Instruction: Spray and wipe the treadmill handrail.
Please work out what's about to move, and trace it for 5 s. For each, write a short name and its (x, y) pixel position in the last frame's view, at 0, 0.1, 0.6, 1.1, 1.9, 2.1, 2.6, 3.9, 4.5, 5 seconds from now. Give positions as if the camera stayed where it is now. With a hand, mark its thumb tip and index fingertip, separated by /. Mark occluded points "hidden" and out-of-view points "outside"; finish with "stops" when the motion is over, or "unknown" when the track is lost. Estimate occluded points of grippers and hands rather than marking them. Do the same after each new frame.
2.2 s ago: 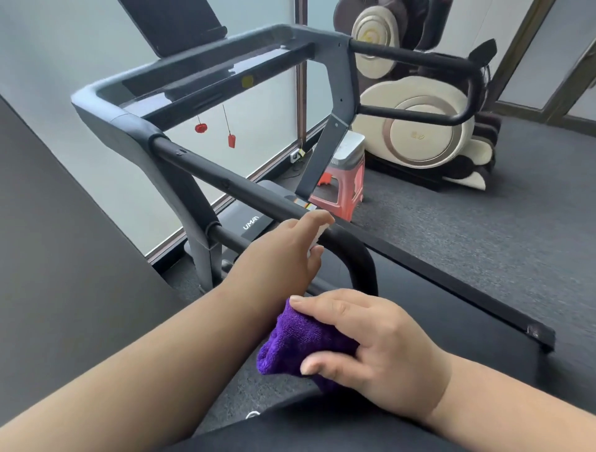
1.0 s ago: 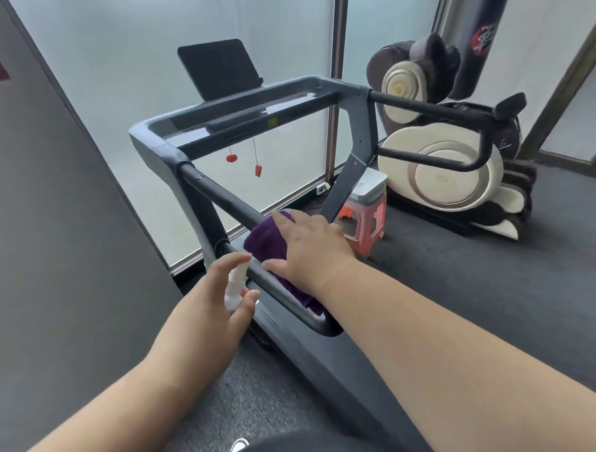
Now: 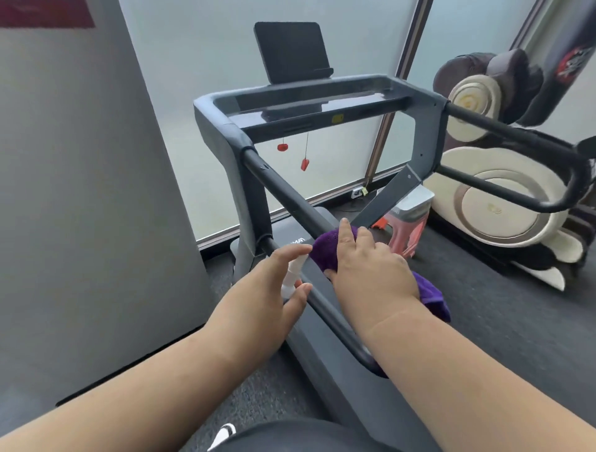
small white spray bottle: (292, 278) (282, 262) (209, 213) (195, 189) (193, 181) (195, 190) (172, 201) (285, 228) (294, 276) (284, 277)
purple cleaning cloth: (359, 261) (348, 247) (285, 189) (259, 166) (253, 169) (253, 175) (253, 171) (375, 297) (365, 399) (386, 355)
left hand: (311, 285)/(309, 247) (301, 269)/(298, 231) (228, 220)/(222, 186) (211, 195)/(208, 164) (206, 189)/(207, 161) (210, 199)/(211, 169) (186, 211)/(188, 181) (296, 255)/(309, 223) (298, 305)/(325, 278) (288, 305)/(312, 278)
right hand: (327, 261)/(345, 211) (317, 247)/(329, 200) (270, 192)/(272, 155) (252, 173)/(248, 136) (237, 161)/(250, 131) (247, 171)/(254, 135) (234, 165)/(261, 141) (364, 288)/(414, 273) (390, 390)/(419, 391) (384, 347)/(437, 351)

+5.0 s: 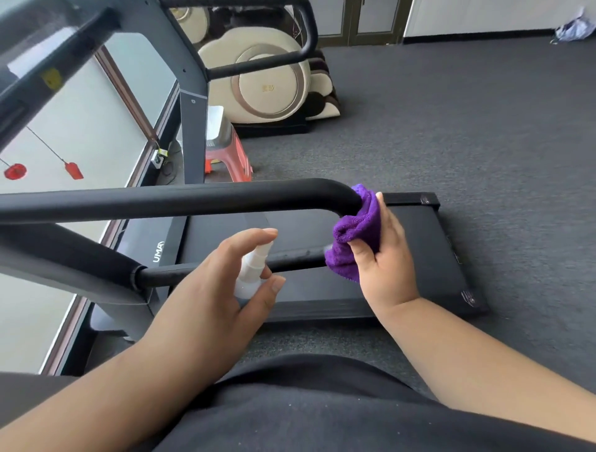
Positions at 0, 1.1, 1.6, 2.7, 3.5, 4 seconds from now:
small white spray bottle: (250, 273) (182, 326) (179, 321) (246, 335) (81, 374) (28, 383)
purple cleaning cloth: (355, 236) (284, 264) (280, 256) (270, 267) (172, 279) (184, 284)
left hand: (281, 290)/(282, 240) (212, 318)/(200, 279) (211, 312)/(189, 273) (268, 322)/(244, 293) (114, 365)/(79, 336) (62, 373)/(28, 341)
right hand: (351, 232)/(376, 197) (269, 275)/(277, 242) (263, 255)/(260, 241) (268, 284)/(248, 249) (162, 287)/(148, 255) (182, 286)/(174, 251)

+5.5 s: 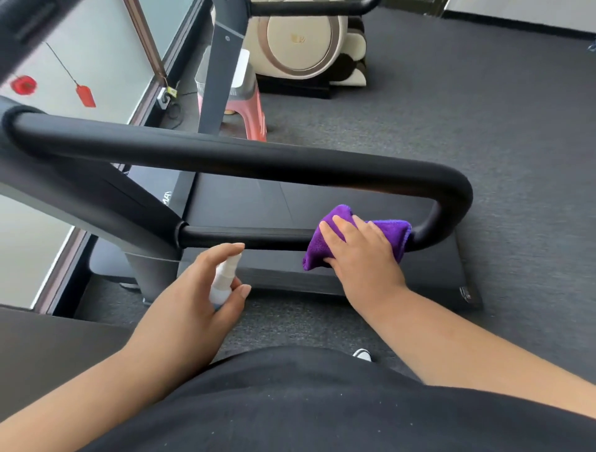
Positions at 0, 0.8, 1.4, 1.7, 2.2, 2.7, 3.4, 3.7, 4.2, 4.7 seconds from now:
small white spray bottle: (223, 281) (160, 311) (219, 288) (232, 291) (203, 311) (207, 288) (196, 273) (205, 268) (208, 270) (199, 285)
purple cleaning cloth: (349, 237) (238, 241) (365, 225) (375, 228) (344, 219) (395, 244) (361, 254) (317, 254) (363, 258) (264, 252)
left hand: (248, 293)/(247, 253) (193, 327)/(193, 274) (245, 308)/(252, 254) (256, 310)/(266, 257) (230, 329)/(234, 273) (235, 305)/(241, 252) (226, 290)/(224, 249) (232, 283)/(232, 236) (236, 285)/(233, 242) (227, 295)/(220, 251)
right hand: (328, 260)/(327, 225) (238, 264)/(203, 238) (379, 256)/(350, 222) (395, 249)/(368, 213) (370, 235)/(350, 199) (399, 264)/(396, 233) (363, 234)/(377, 212) (310, 231)/(325, 205) (368, 231)/(372, 208) (246, 242)/(262, 204)

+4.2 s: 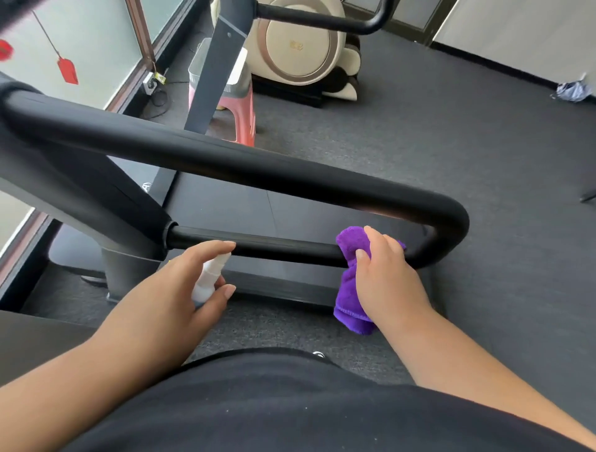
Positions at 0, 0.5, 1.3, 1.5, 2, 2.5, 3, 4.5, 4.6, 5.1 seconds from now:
small white spray bottle: (208, 280) (196, 295) (119, 343) (98, 358) (139, 353) (280, 330) (232, 298) (357, 254) (365, 257) (301, 275)
purple cleaning cloth: (356, 275) (258, 261) (292, 256) (252, 249) (231, 249) (356, 264) (331, 328) (380, 356) (386, 358) (376, 271)
left hand: (233, 296)/(238, 253) (223, 306)/(221, 261) (159, 346)/(144, 303) (143, 362)/(121, 317) (178, 355)/(164, 315) (299, 336)/(302, 298) (248, 300)/(240, 265) (363, 262)/(366, 233) (371, 263)/(373, 235) (316, 283)/(313, 249)
right hand: (364, 249)/(368, 226) (241, 249)/(260, 211) (264, 270)/(262, 224) (223, 267)/(219, 219) (226, 260)/(197, 225) (357, 283)/(330, 260) (341, 328)/(321, 292) (382, 361)/(368, 309) (388, 364)/(375, 312) (379, 277)/(398, 247)

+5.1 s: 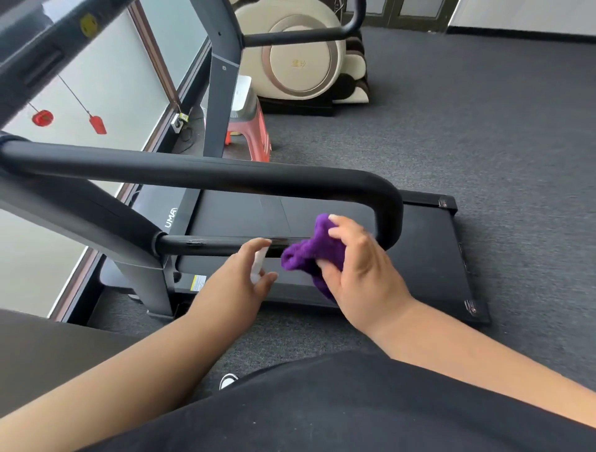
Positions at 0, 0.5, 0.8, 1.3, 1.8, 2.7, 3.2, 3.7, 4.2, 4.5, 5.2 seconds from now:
small white spray bottle: (258, 266) (226, 266) (228, 267) (209, 279) (206, 282) (180, 283) (198, 271) (166, 278) (126, 271) (109, 268) (93, 256)
purple cleaning cloth: (317, 253) (319, 244) (326, 236) (287, 243) (300, 243) (242, 243) (291, 246) (229, 243) (197, 245) (171, 242) (172, 242)
left hand: (274, 272)/(268, 240) (242, 273)/(237, 239) (245, 275)/(242, 241) (228, 288)/(224, 252) (227, 291)/(222, 255) (200, 292)/(196, 256) (218, 279)/(214, 244) (187, 285)/(180, 252) (147, 279)/(140, 244) (132, 277)/(123, 240) (113, 265)/(107, 228)
right hand: (321, 259)/(334, 228) (343, 231)/(330, 210) (300, 275)/(314, 220) (258, 264)/(265, 217) (278, 259)/(292, 224) (221, 261)/(224, 221) (286, 265)/(289, 228) (208, 263)/(211, 223) (183, 249)/(199, 219) (160, 254)/(167, 214) (162, 259)/(168, 211)

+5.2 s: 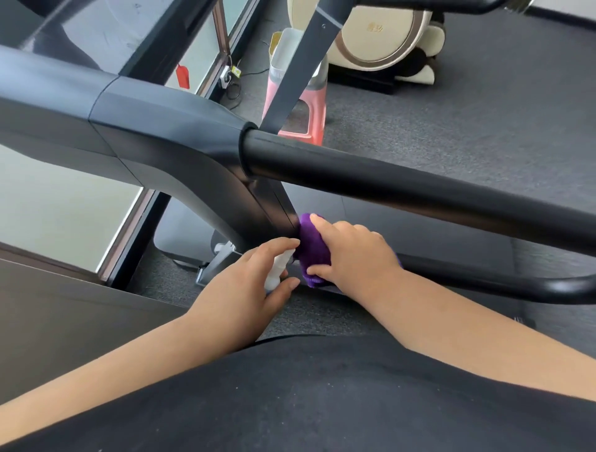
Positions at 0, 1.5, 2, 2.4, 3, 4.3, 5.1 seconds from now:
small white spray bottle: (277, 270) (431, 320) (410, 335) (357, 331) (359, 311) (387, 368) (372, 309)
purple cleaning cloth: (319, 248) (490, 276) (493, 277) (424, 262) (363, 252) (412, 268) (411, 301)
left hand: (297, 283)/(294, 239) (441, 338)/(465, 303) (423, 348)/(435, 312) (369, 343)/(378, 304) (367, 327)/(388, 291) (396, 379)/(413, 337) (386, 327)/(402, 287)
right hand: (307, 266)/(315, 210) (475, 300)/(487, 252) (449, 290)/(460, 244) (375, 274)/(383, 226) (324, 254)/(324, 219) (389, 296)/(372, 255) (398, 328)/(411, 284)

